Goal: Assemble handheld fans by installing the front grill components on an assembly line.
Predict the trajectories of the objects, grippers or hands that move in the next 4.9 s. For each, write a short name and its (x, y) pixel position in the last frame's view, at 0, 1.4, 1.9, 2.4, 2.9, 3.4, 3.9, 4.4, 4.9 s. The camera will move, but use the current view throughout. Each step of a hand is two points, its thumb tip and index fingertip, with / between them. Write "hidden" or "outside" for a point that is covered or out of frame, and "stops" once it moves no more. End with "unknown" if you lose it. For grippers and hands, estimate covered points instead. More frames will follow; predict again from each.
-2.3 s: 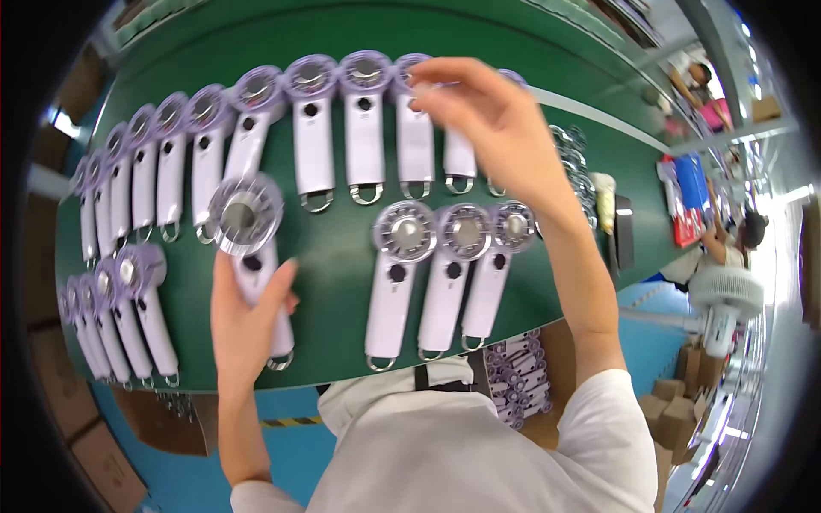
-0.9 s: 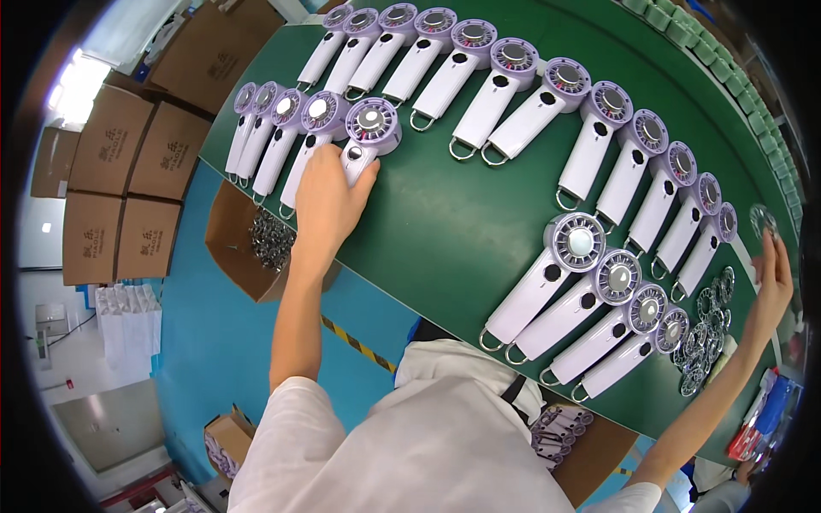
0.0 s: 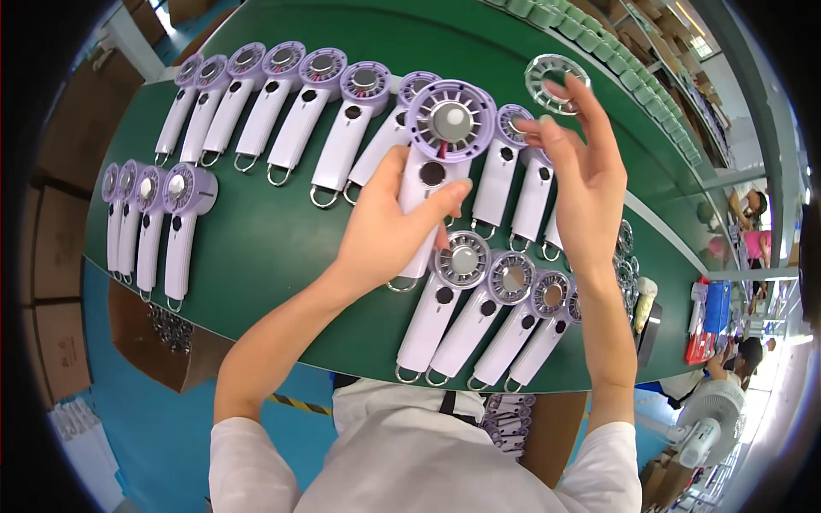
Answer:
lilac handheld fan: (430, 180) (423, 181) (419, 179) (436, 193) (442, 200) (436, 192) (435, 191) (437, 190) (440, 199)
chrome ring grill: (557, 83) (465, 62) (534, 132) (511, 152) (478, 159) (479, 164) stops
left hand: (465, 189)/(444, 171) (455, 189)/(431, 171) (452, 183)/(434, 168) (472, 196)/(450, 183) (477, 207)/(458, 190) (449, 175)/(446, 194) (458, 183)/(442, 196) (456, 182)/(439, 191) (457, 182)/(453, 208)
right hand: (544, 131)/(562, 82) (447, 158)/(472, 69) (552, 144)/(578, 86) (537, 139)/(536, 109) (493, 142)/(495, 124) (491, 144)/(494, 130) (495, 147)/(499, 133) (492, 148)/(498, 131) (488, 149)/(495, 134)

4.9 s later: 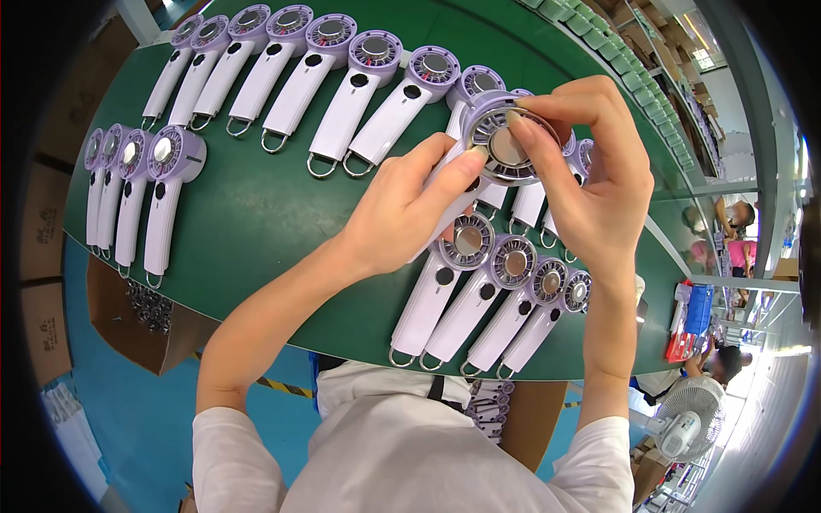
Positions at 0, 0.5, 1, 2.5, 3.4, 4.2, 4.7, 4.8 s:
lilac handheld fan: (452, 173) (451, 166) (443, 175) (402, 263) stops
lilac handheld fan: (132, 198) (132, 198) (132, 198) (161, 202) (538, 102) (595, 150) stops
chrome ring grill: (512, 141) (509, 144) (490, 130) (431, 205) stops
chrome ring grill: hidden hidden hidden (614, 232) (657, 106) (626, 100) stops
left hand: (478, 156)/(465, 183) (476, 158)/(455, 173) (464, 147)/(445, 180) (191, 195)/(164, 198) (485, 92)/(457, 96) (565, 139)/(544, 143) (584, 179)/(556, 147) (585, 180)/(556, 148)
right hand: (518, 125)/(529, 110) (512, 117)/(534, 57) (485, 156)/(492, 89) (619, 232)/(621, 236) (655, 127)/(636, 101) (615, 111)/(631, 85) (631, 135)/(648, 98) (631, 139)/(648, 99)

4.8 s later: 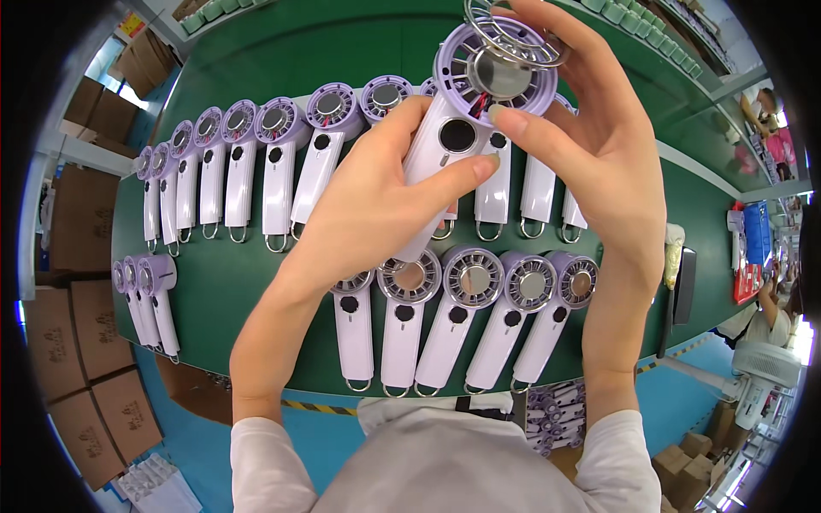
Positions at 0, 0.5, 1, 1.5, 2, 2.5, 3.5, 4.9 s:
lilac handheld fan: (455, 144) (459, 149) (459, 148) (461, 147) (463, 151) (458, 148) (415, 124) (459, 153)
chrome ring grill: (514, 33) (520, 37) (516, 38) (523, 37) (525, 42) (505, 41) (567, 49) (531, 99)
left hand: (498, 166)/(467, 135) (494, 170)/(468, 130) (494, 165)/(464, 126) (495, 160)/(468, 125) (496, 166)/(467, 132) (483, 161)/(452, 131) (459, 121)/(442, 121) (500, 162)/(475, 152)
right hand: (532, 81)/(549, 10) (497, 97)/(521, 8) (486, 102)/(507, 4) (491, 99)/(514, 4) (491, 100)/(513, 6) (480, 99)/(512, 3) (600, 54)/(585, 41) (548, 73)/(543, 49)

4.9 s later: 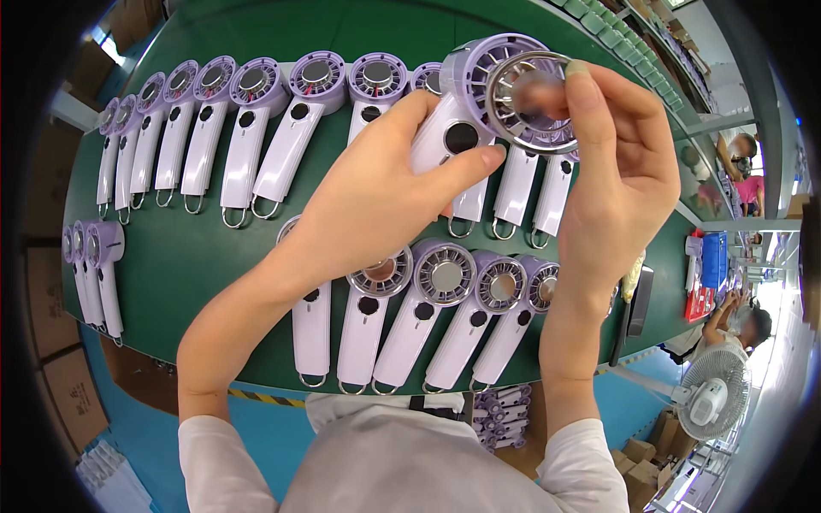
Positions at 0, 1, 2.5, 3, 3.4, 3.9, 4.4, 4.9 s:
lilac handheld fan: (455, 144) (448, 138) (263, 309) stops
lilac handheld fan: (108, 278) (108, 278) (108, 278) (108, 278) (104, 282) (110, 213) (452, 126) (440, 146)
chrome ring grill: (538, 103) (528, 108) (253, 263) (247, 260) stops
chrome ring grill: hidden hidden hidden hidden (631, 152) (616, 116) (607, 86) (557, 42)
left hand: (498, 159)/(466, 145) (487, 117)/(449, 153) (280, 295)/(254, 286) (158, 280)/(155, 276) (124, 272)/(102, 279) (165, 193)/(157, 182) (468, 156)/(426, 121) (458, 185)/(419, 146)
right hand: (572, 82)/(570, 58) (561, 81)/(588, 42) (597, 149)/(589, 133) (615, 195)/(619, 190) (636, 155)/(637, 142) (636, 99)/(625, 74) (578, 100)/(593, 41) (487, 131)/(530, 24)

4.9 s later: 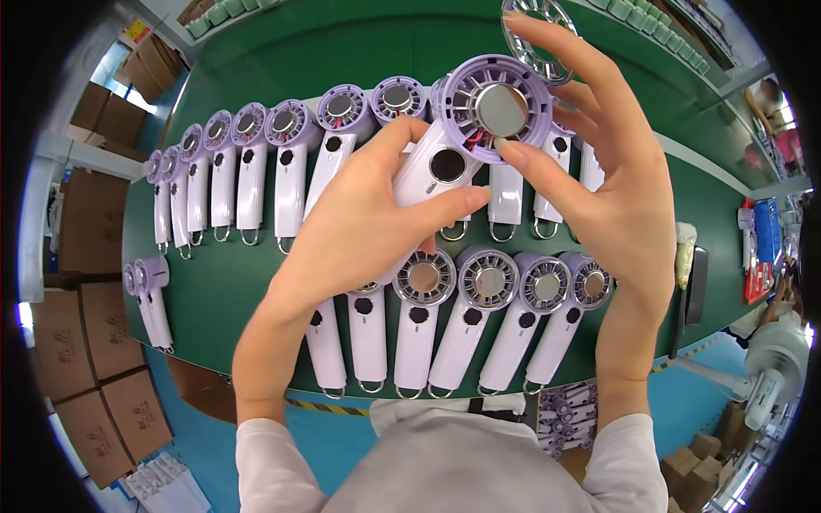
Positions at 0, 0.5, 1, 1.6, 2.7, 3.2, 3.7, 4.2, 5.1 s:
lilac handheld fan: (446, 168) (454, 178) (460, 180) (458, 173) (462, 180) (460, 185) (460, 179) (419, 157) (470, 201)
chrome ring grill: (539, 38) (545, 47) hidden hidden hidden (528, 47) (533, 41) (598, 80) (544, 155)
left hand: (483, 196)/(445, 163) (490, 207)/(457, 157) (501, 201)/(458, 159) (500, 186)/(469, 142) (509, 193)/(467, 171) (497, 193)/(454, 164) (504, 189)/(464, 159) (471, 156)/(444, 140) (526, 219)/(486, 178)
right hand: (494, 143)/(510, 26) (506, 156)/(527, 32) unknown

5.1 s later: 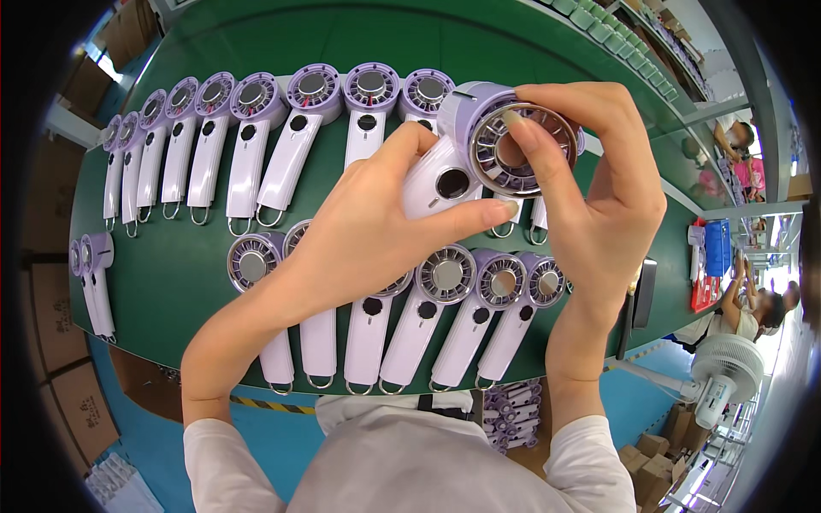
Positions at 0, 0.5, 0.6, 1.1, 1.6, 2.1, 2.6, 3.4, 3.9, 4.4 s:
lilac handheld fan: (449, 183) (448, 171) (448, 171) (437, 171) (285, 162) (278, 159) (280, 158) (274, 170) (211, 162) hidden
chrome ring grill: (522, 149) (530, 155) (533, 159) (504, 146) (290, 115) (283, 113) (287, 116) (291, 131) (225, 130) hidden
left hand: (494, 210)/(455, 168) (482, 172)/(441, 178) (483, 170)/(442, 176) (468, 155)/(440, 172) (331, 122)/(348, 126) (328, 120)/(341, 113) (329, 119)/(344, 127) (347, 128)/(362, 140) (294, 179)/(269, 103) (157, 285)/(140, 268)
right hand: (525, 127)/(529, 95) (526, 132)/(536, 102) (527, 136)/(537, 103) (508, 120)/(514, 66) (457, 193)/(468, 68) (438, 179)/(460, 67) (428, 187)/(451, 63) (408, 134)/(413, 101) (351, 144)/(366, 82) (428, 108)/(436, 75)

